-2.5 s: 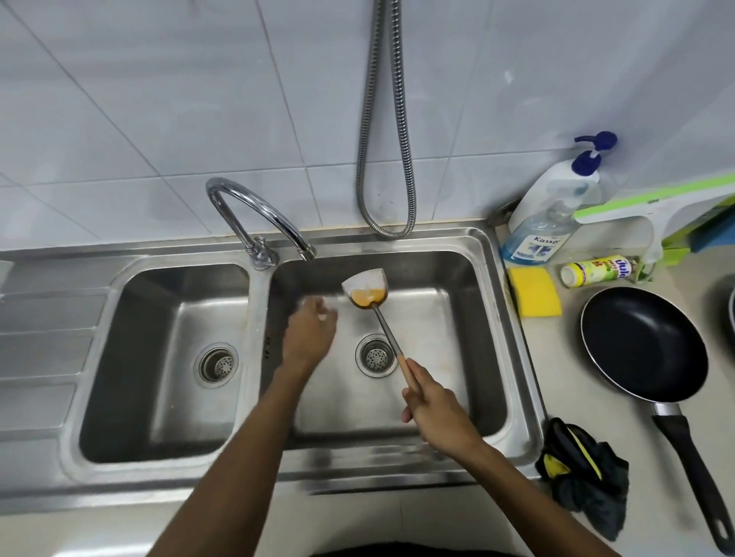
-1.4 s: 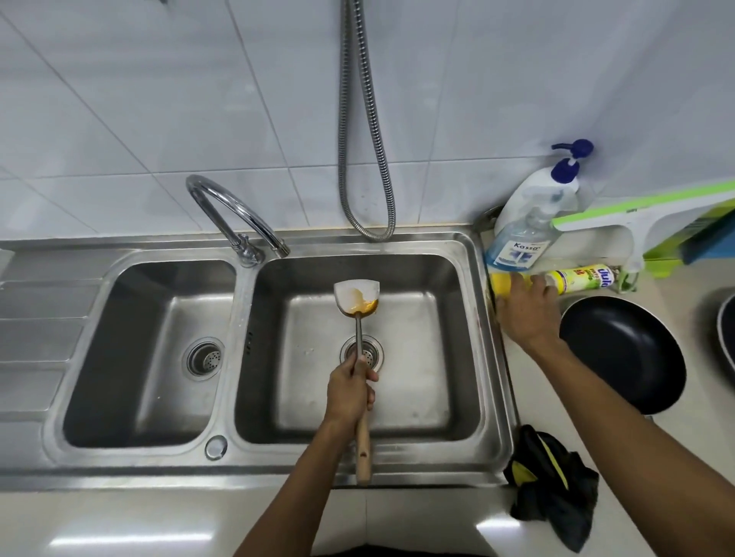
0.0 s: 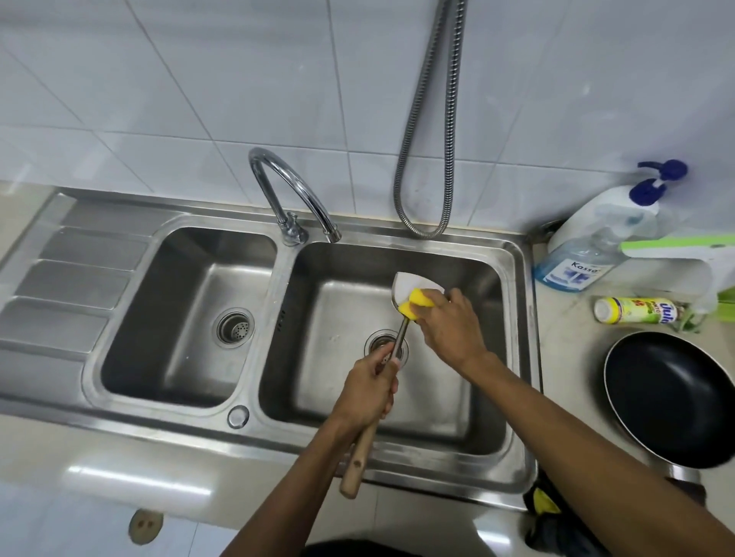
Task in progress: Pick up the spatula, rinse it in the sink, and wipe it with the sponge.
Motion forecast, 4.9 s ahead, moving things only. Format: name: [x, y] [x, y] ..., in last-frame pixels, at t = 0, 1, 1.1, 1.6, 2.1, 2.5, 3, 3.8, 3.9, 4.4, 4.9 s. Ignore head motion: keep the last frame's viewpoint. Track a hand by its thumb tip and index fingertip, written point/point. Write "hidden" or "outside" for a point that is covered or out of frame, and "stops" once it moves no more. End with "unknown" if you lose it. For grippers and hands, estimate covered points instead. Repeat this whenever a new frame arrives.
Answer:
metal spatula with wooden handle: [393, 358] [399, 356] [402, 359] [400, 355] [392, 358] [390, 342] [394, 352] [397, 357] [399, 357] [397, 374] [360, 373]
yellow sponge: [417, 303] [427, 305] [422, 302] [423, 297] [394, 330] [441, 279] [417, 292] [446, 279] [429, 294] [438, 301] [462, 325]
left hand: [392, 357]/[396, 339] [400, 357]/[401, 338] [406, 359]/[412, 343] [400, 355]/[407, 342] [394, 363]/[391, 348] [374, 370]/[386, 346] [386, 370]/[390, 351] [399, 361]/[405, 370] [399, 363]/[406, 371] [399, 375]/[405, 384] [366, 374]/[371, 375]
right hand: [431, 331]/[419, 317] [436, 321]/[432, 309] [433, 316]/[427, 305] [435, 310]/[427, 302] [398, 345]/[391, 329] [443, 279]/[443, 286] [420, 298]/[417, 291] [453, 295]/[454, 280] [441, 314]/[436, 295] [446, 321]/[444, 304] [467, 289]/[456, 317]

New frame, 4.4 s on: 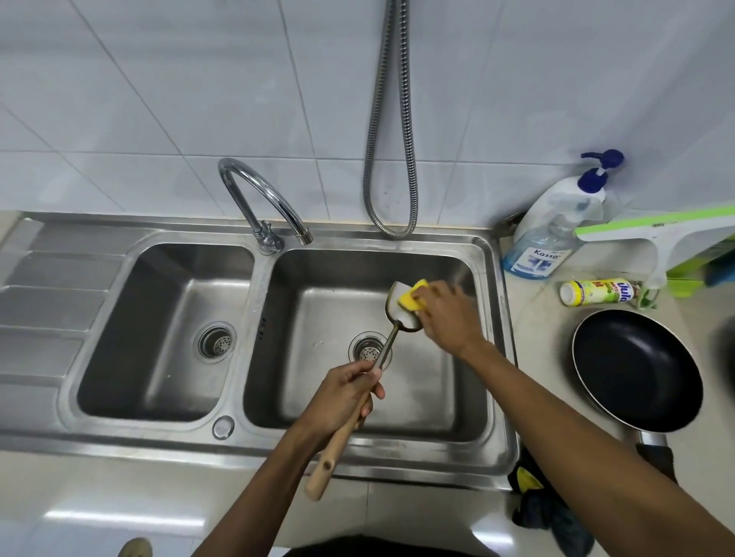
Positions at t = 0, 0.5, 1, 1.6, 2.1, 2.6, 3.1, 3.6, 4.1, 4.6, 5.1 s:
metal spatula with wooden handle: [377, 368] [342, 371] [336, 368] [374, 352] [395, 351] [378, 338] [363, 330] [350, 323] [323, 300] [350, 315] [333, 294]
yellow sponge: [413, 296] [437, 317] [422, 320] [523, 293] [524, 290] [531, 304] stops
chrome faucet lever: [266, 232] [266, 232] [266, 232] [266, 232] [266, 232] [266, 232] [266, 242] [265, 253] [257, 257] stops
left hand: [378, 368]/[385, 376] [347, 371]/[353, 372] [341, 368]/[347, 368] [379, 352]/[388, 355] [400, 347]/[410, 349] [384, 334]/[390, 346] [290, 250]/[278, 216] [280, 307]/[277, 278] [319, 314]/[333, 312] [348, 330]/[363, 330] [329, 300]/[342, 301]
right hand: [422, 315]/[419, 299] [439, 283]/[431, 310] [424, 292]/[418, 318] [508, 300]/[539, 286] [500, 298]/[535, 285] [382, 355]/[373, 354] [370, 353]/[365, 344] [359, 340]/[354, 333] [335, 316]/[325, 308] [362, 335]/[350, 324] [342, 304]/[332, 294]

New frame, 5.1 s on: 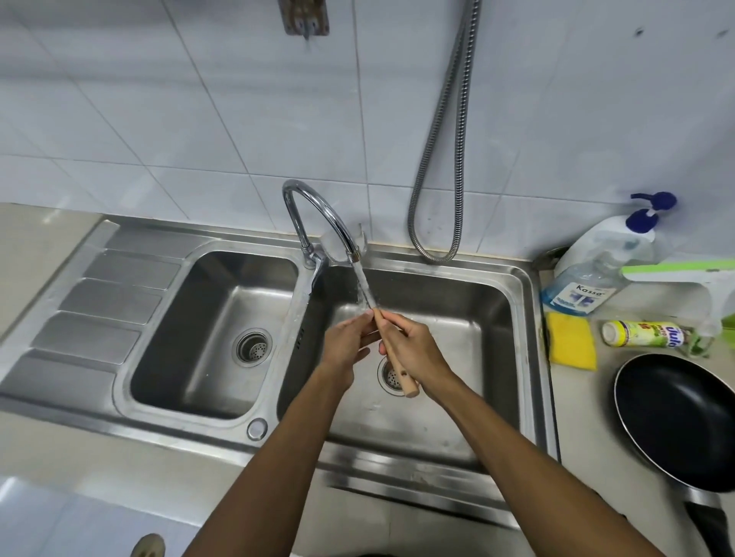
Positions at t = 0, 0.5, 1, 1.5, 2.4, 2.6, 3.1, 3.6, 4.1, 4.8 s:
metal spatula with wooden handle: [374, 310] [368, 296] [386, 339] [399, 376] [409, 368] [418, 361] [423, 354] [425, 363] [425, 394] [453, 392]
black and yellow cloth: [596, 528] [596, 528] [596, 528] [596, 528] [596, 528] [596, 528] [596, 528] [596, 528] [596, 528] [568, 525]
left hand: [369, 315]/[381, 317] [363, 303]/[374, 306] [387, 354]/[397, 358] [401, 392]/[410, 394] [335, 330]/[341, 332] [322, 297]/[326, 297] [331, 243]/[337, 243] [410, 385]/[415, 396] [413, 406]/[424, 419] [450, 407]/[456, 413]
right hand: [383, 320]/[373, 310] [375, 306]/[367, 299] [396, 359]/[386, 348] [408, 398]/[402, 383] [428, 428]/[424, 386] [437, 419]/[433, 377] [440, 396]/[436, 361] [436, 402]/[433, 368] [428, 425]/[426, 406] [549, 528]/[581, 492]

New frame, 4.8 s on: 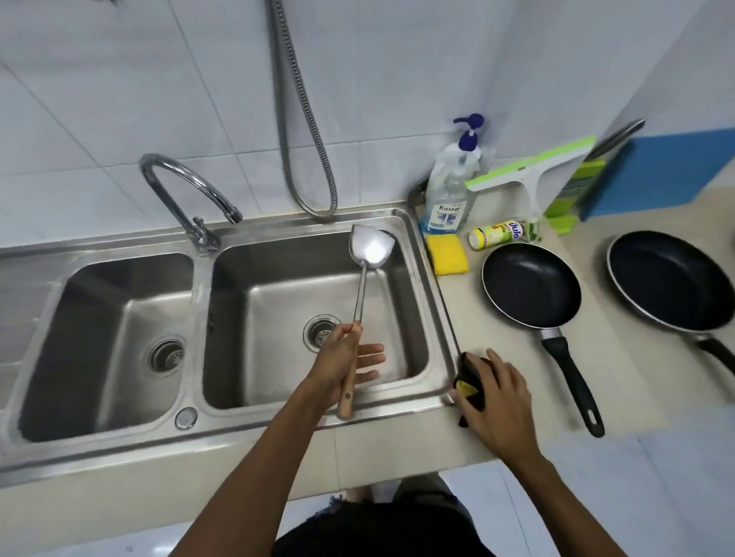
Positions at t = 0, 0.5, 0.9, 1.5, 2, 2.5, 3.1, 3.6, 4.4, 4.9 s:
metal spatula with wooden handle: [358, 314] [356, 315] [341, 311] [326, 301] [294, 237] [313, 260] [299, 286] [303, 288] [316, 289] [330, 286]
black and yellow cloth: [470, 387] [414, 304] [344, 220] [342, 206] [288, 274] [317, 172] [301, 208] [314, 192] [354, 209] [349, 204]
left hand: [358, 326]/[365, 331] [352, 333]/[359, 339] [335, 328]/[351, 334] [323, 324]/[338, 330] [292, 293]/[297, 317] [313, 275]/[329, 283] [301, 318]/[292, 300] [301, 324]/[291, 296] [307, 321]/[303, 299] [324, 303]/[339, 312]
right hand: [456, 393]/[473, 359] [418, 328]/[414, 297] [355, 232]/[341, 203] [354, 230]/[335, 196] [304, 299]/[274, 284] [338, 191]/[317, 156] [324, 237]/[301, 204] [307, 195]/[315, 184] [351, 200]/[353, 204] [358, 210]/[348, 189]

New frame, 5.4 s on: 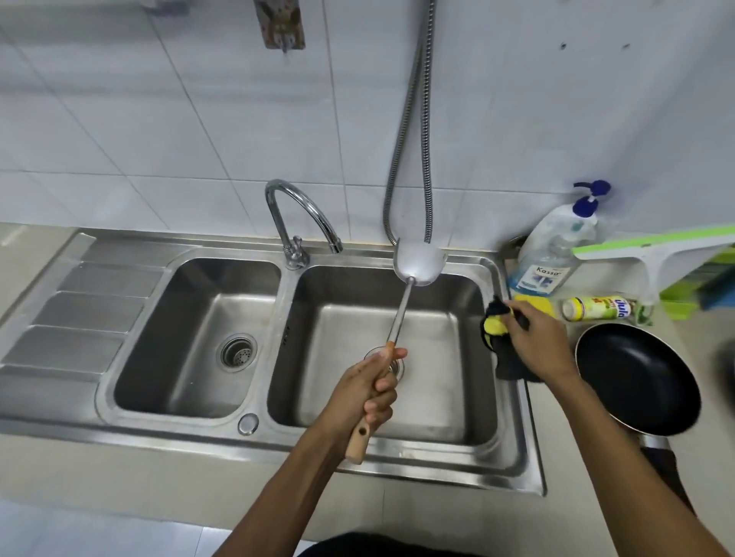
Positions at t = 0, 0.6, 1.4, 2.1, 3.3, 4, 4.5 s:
metal spatula with wooden handle: [394, 335] [429, 360] [549, 458] outside outside outside outside
black and yellow cloth: [505, 339] [562, 447] [568, 464] [568, 464] hidden hidden hidden
left hand: [388, 350]/[406, 356] [434, 377]/[443, 376] [583, 489]/[583, 486] outside outside outside outside
right hand: [505, 319]/[503, 306] [531, 452]/[560, 424] outside/[588, 512] outside outside outside outside

